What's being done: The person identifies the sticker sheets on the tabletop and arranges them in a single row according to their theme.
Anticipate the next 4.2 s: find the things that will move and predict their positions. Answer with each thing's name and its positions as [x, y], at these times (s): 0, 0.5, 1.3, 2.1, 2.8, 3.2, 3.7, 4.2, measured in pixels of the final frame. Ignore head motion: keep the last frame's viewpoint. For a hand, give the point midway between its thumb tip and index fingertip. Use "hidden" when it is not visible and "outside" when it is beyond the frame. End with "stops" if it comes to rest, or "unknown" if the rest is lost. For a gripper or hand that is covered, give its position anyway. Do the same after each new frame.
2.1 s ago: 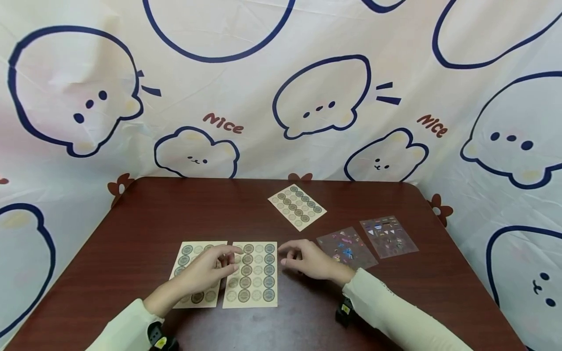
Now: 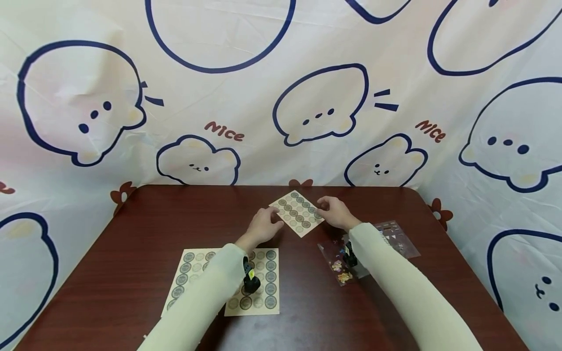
left hand: [276, 216] [282, 213] [282, 221] stops
right hand: [311, 206] [308, 208] [305, 216] stops

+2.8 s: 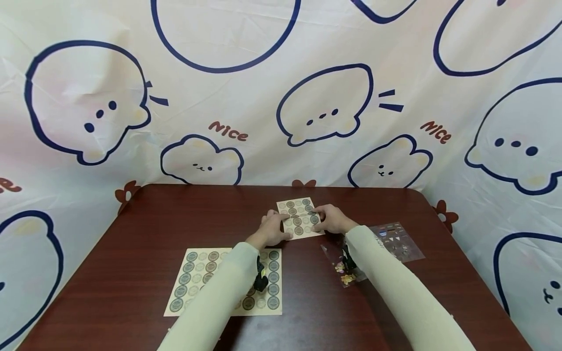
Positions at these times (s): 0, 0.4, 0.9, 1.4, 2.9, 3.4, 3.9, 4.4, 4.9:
cream sheet of round stickers: [300, 217] [300, 217] [300, 217] [300, 217] [299, 222] [294, 229] [296, 246] [302, 257] [310, 263]
left hand: [286, 225] [286, 225] [285, 225] [285, 225] [283, 222] [283, 228] [285, 244] [285, 258] [291, 267]
right hand: [307, 218] [306, 218] [306, 218] [306, 217] [304, 217] [301, 228] [304, 246] [311, 255] [317, 260]

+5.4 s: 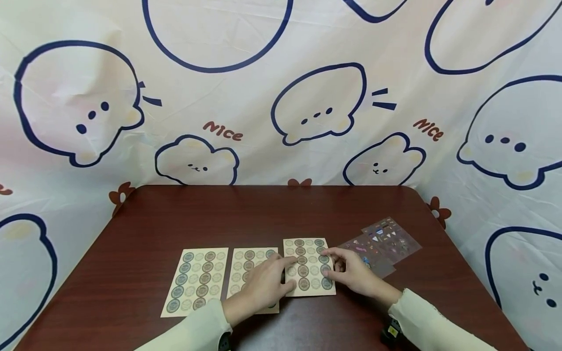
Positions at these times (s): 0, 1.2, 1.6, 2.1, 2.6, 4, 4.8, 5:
cream sheet of round stickers: [309, 266] [309, 276] stops
left hand: [290, 271] [290, 282] [289, 282] [289, 285] [288, 286] [288, 286] [289, 282] [291, 273]
right hand: [315, 263] [315, 275] [315, 277] [315, 280] [313, 280] [314, 280] [314, 279] [314, 274]

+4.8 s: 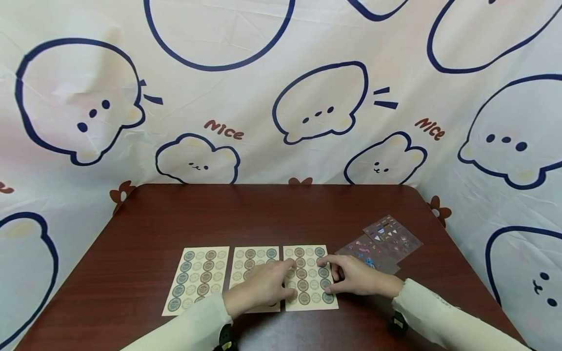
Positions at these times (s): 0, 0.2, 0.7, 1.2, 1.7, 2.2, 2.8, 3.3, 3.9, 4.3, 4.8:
clear sheet of blue, pink and yellow stickers: [367, 259] [367, 259] [367, 259] [367, 259] [367, 259] [369, 263] [367, 261] [358, 256] [357, 252] stops
left hand: [290, 281] [292, 272] [301, 267] [317, 261] [330, 264] [345, 265] [348, 268] [345, 261] [338, 256] stops
right hand: [315, 278] [315, 273] [329, 262] [342, 250] [356, 244] [360, 243] [366, 243] [366, 247] stops

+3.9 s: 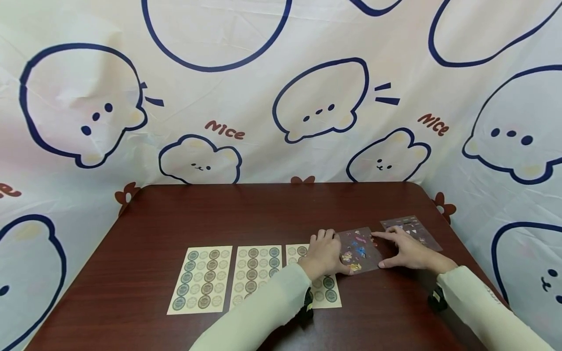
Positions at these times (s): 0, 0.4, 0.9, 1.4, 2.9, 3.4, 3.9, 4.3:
clear sheet of blue, pink and yellow stickers: [360, 251] [359, 250] [360, 247] [361, 247] [359, 242] stops
left hand: [341, 255] [341, 254] [341, 253] [343, 251] [345, 241] [340, 233] stops
right hand: [368, 248] [367, 248] [366, 245] [366, 247] [366, 241] [367, 233] stops

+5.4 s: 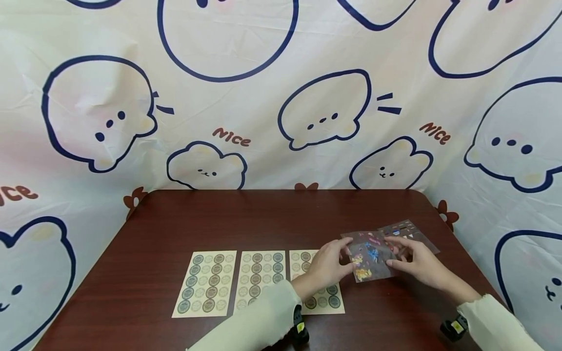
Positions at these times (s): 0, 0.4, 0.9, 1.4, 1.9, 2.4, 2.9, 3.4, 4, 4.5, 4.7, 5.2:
clear sheet of blue, pink and yellow stickers: [370, 255] [370, 262] [371, 269] [371, 276] stops
left hand: [349, 251] [349, 257] [349, 264] [348, 270] [346, 270] [346, 273] [345, 277] [345, 277] [348, 272] [350, 267] [352, 265] [356, 262]
right hand: [379, 250] [379, 256] [381, 263] [379, 271] [376, 272] [375, 274] [374, 274] [374, 274] [375, 271] [379, 262] [383, 255] [396, 245]

